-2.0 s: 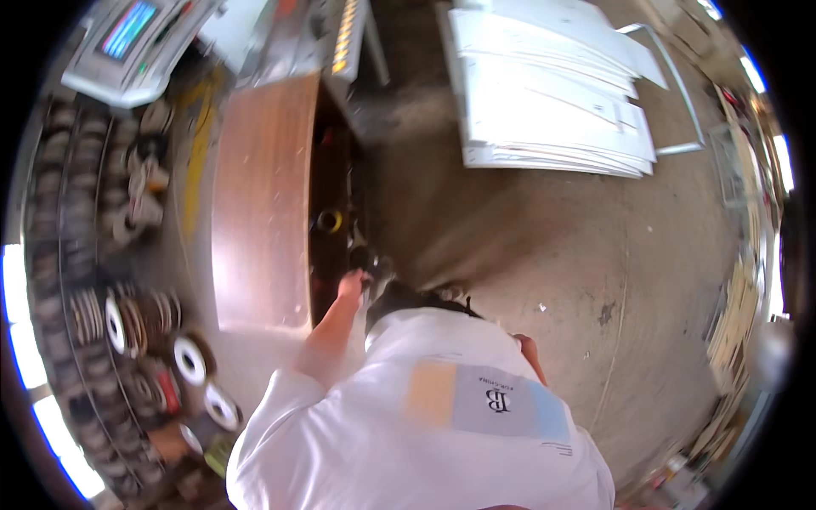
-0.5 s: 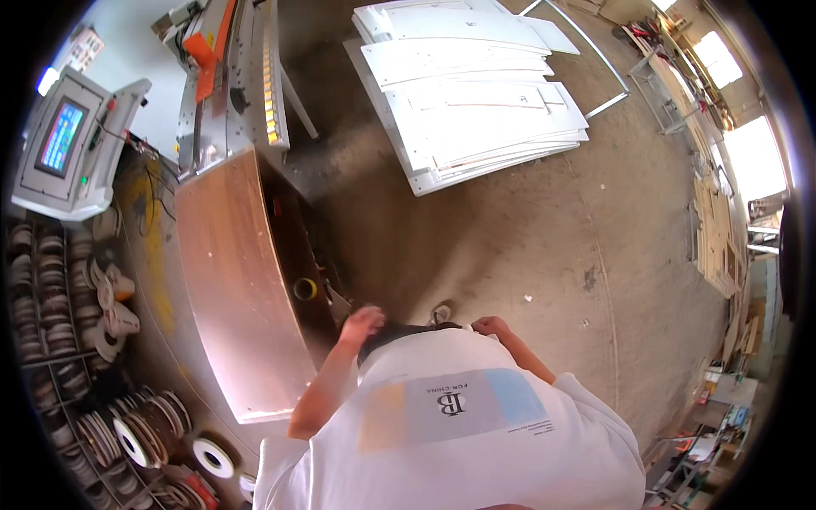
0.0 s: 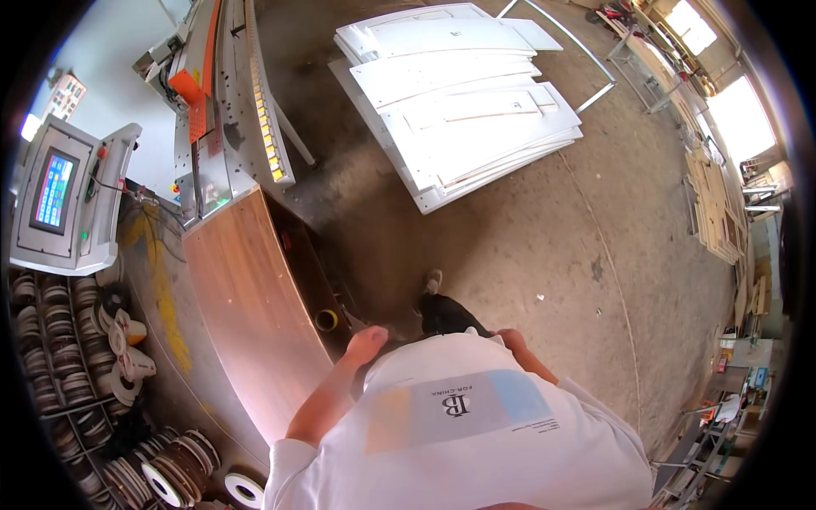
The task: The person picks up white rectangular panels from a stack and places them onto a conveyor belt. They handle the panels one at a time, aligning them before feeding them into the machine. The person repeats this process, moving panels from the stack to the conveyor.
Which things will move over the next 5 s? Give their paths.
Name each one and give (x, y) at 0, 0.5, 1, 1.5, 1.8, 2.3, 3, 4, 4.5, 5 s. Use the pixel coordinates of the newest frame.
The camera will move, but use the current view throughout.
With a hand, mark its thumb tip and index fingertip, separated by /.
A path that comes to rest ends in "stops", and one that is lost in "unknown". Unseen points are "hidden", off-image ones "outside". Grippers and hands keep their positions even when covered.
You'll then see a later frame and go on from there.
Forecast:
left hand: (385, 336)/(386, 333) (384, 295)/(386, 292) (375, 250)/(374, 249) (357, 194)/(358, 196) (347, 197)/(348, 201) (345, 198)/(345, 201) (360, 175)/(360, 182) (415, 145)/(415, 150) stops
right hand: (489, 337)/(494, 339) (476, 278)/(476, 280) (464, 231)/(464, 240) (443, 162)/(446, 170) (424, 146)/(428, 149) (423, 144)/(425, 145) (442, 141)/(444, 148) (460, 129)/(454, 148) stops

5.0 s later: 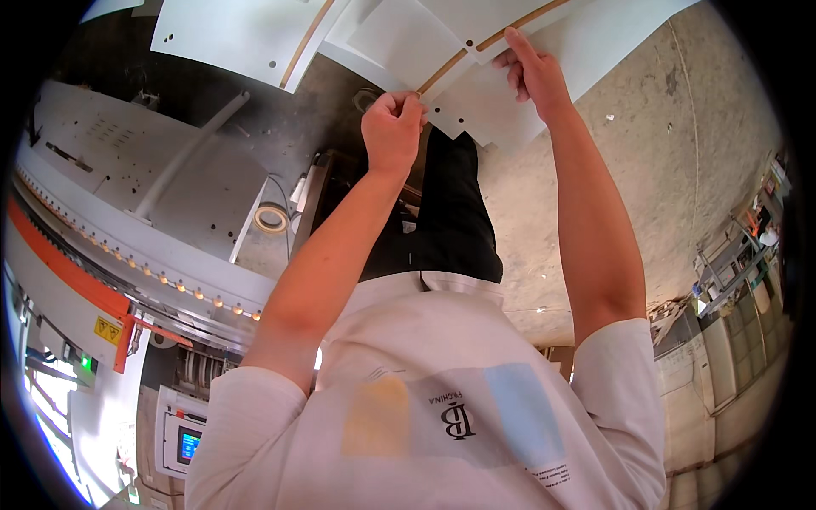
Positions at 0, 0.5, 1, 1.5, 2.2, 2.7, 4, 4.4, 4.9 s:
left hand: (415, 97)/(421, 103) (418, 93)/(415, 104) (377, 112)/(376, 136) (378, 122)/(374, 125) (440, 66)/(433, 74) (468, 62)/(462, 67) (470, 62)/(461, 67) (472, 59)/(460, 64) (481, 63)/(459, 77)
right hand: (509, 32)/(501, 67) (504, 32)/(499, 69) (506, 32)/(500, 68) (499, 35)/(499, 69) (486, 50)/(494, 72) (494, 37)/(494, 69) stops

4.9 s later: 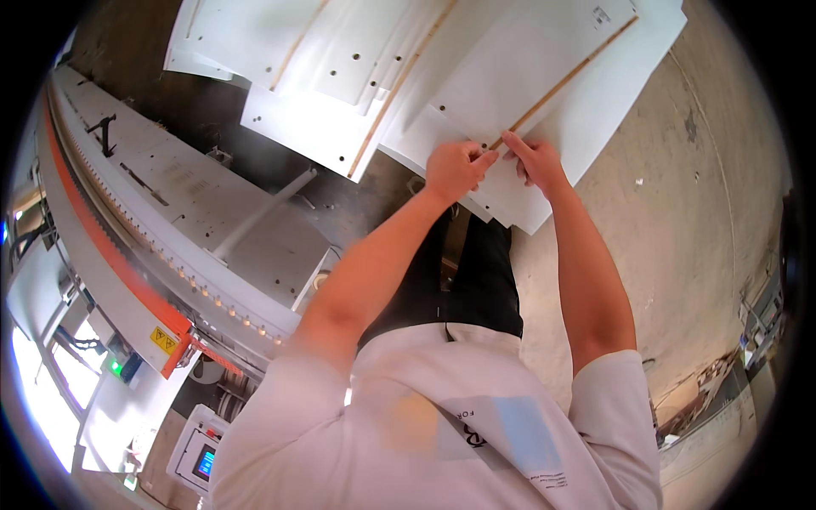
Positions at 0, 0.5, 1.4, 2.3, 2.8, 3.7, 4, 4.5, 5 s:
left hand: (497, 159)/(482, 171) (497, 166)/(486, 169) (360, 94)/(366, 111) (337, 112)/(347, 115) (293, 89)/(296, 90) (295, 94)/(295, 97) (295, 95)/(296, 96) (291, 91)/(292, 94) (265, 75)/(267, 82)

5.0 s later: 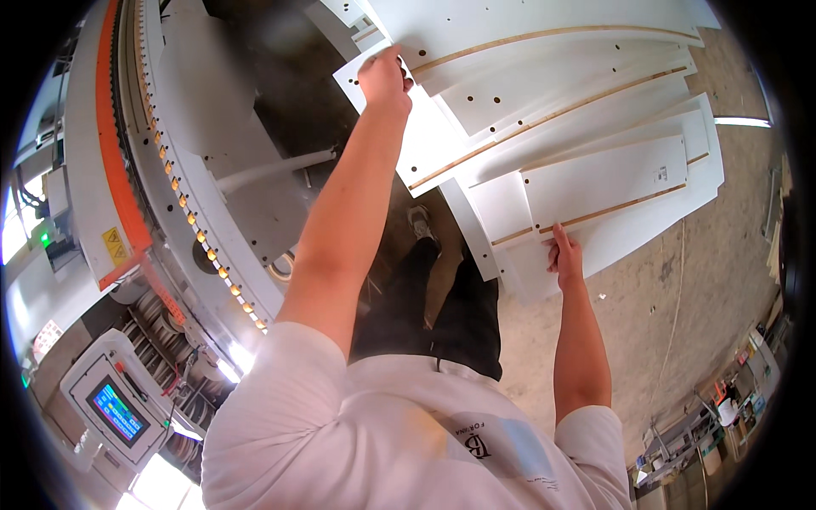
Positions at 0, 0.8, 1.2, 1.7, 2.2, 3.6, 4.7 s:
left hand: (398, 50)/(395, 57) (467, 140)/(466, 127) (429, 80)/(427, 90) (409, 55)/(411, 65) (433, 131)/(428, 109) (433, 137)/(427, 114) (428, 140)/(422, 121)

